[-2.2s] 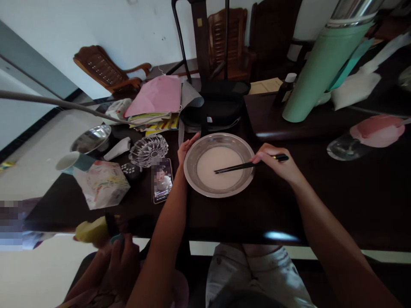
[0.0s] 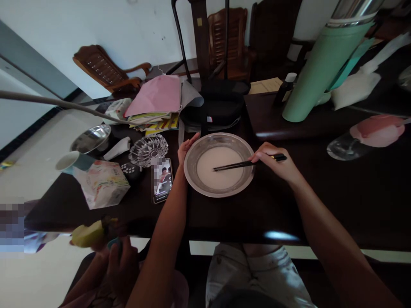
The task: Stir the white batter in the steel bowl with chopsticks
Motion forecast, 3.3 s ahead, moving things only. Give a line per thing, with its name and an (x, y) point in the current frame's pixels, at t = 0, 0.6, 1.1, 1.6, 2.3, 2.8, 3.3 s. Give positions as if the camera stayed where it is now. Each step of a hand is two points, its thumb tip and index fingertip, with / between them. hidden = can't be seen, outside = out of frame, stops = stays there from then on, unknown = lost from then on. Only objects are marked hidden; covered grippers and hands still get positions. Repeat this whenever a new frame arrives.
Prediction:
pair of black chopsticks: (250, 163) (257, 163) (251, 160) (260, 161) (260, 161) (249, 164) (256, 159)

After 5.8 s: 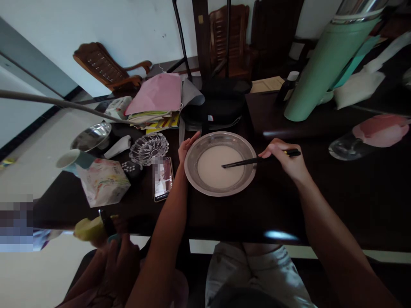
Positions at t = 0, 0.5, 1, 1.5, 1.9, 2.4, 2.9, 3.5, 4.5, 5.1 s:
pair of black chopsticks: (261, 159) (250, 163) (255, 158) (257, 163) (252, 163) (254, 158) (258, 162) (260, 159) (259, 159) (251, 160)
right hand: (265, 146)/(260, 158) (257, 153)/(254, 161) (260, 149)/(256, 158) (262, 148)/(258, 160) (258, 151)/(255, 161) (260, 149)/(256, 158) (263, 147)/(258, 160) (263, 146)/(259, 158) (264, 147)/(259, 158) (258, 153)/(255, 160)

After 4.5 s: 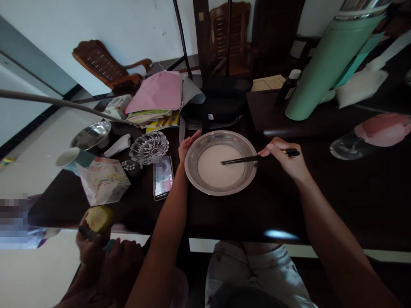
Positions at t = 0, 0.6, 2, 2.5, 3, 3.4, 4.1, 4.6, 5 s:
pair of black chopsticks: (260, 158) (252, 159) (251, 159) (261, 160) (250, 161) (260, 157) (258, 158) (255, 163) (250, 163)
right hand: (265, 147)/(260, 157) (259, 152)/(256, 159) (258, 152)/(254, 159) (263, 147)/(260, 159) (258, 152)/(255, 160) (263, 147)/(259, 158) (263, 147)/(258, 157) (261, 149)/(257, 161) (258, 153)/(254, 161)

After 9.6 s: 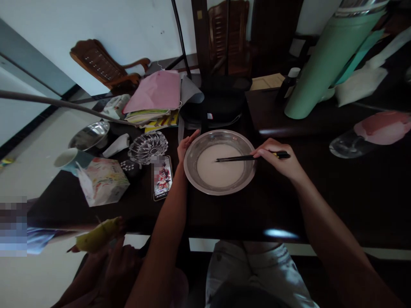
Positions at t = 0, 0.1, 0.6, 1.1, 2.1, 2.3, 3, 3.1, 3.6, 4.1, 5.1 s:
pair of black chopsticks: (253, 157) (261, 157) (253, 162) (262, 157) (259, 156) (251, 159) (252, 162) (257, 158) (255, 162) (258, 158) (256, 158)

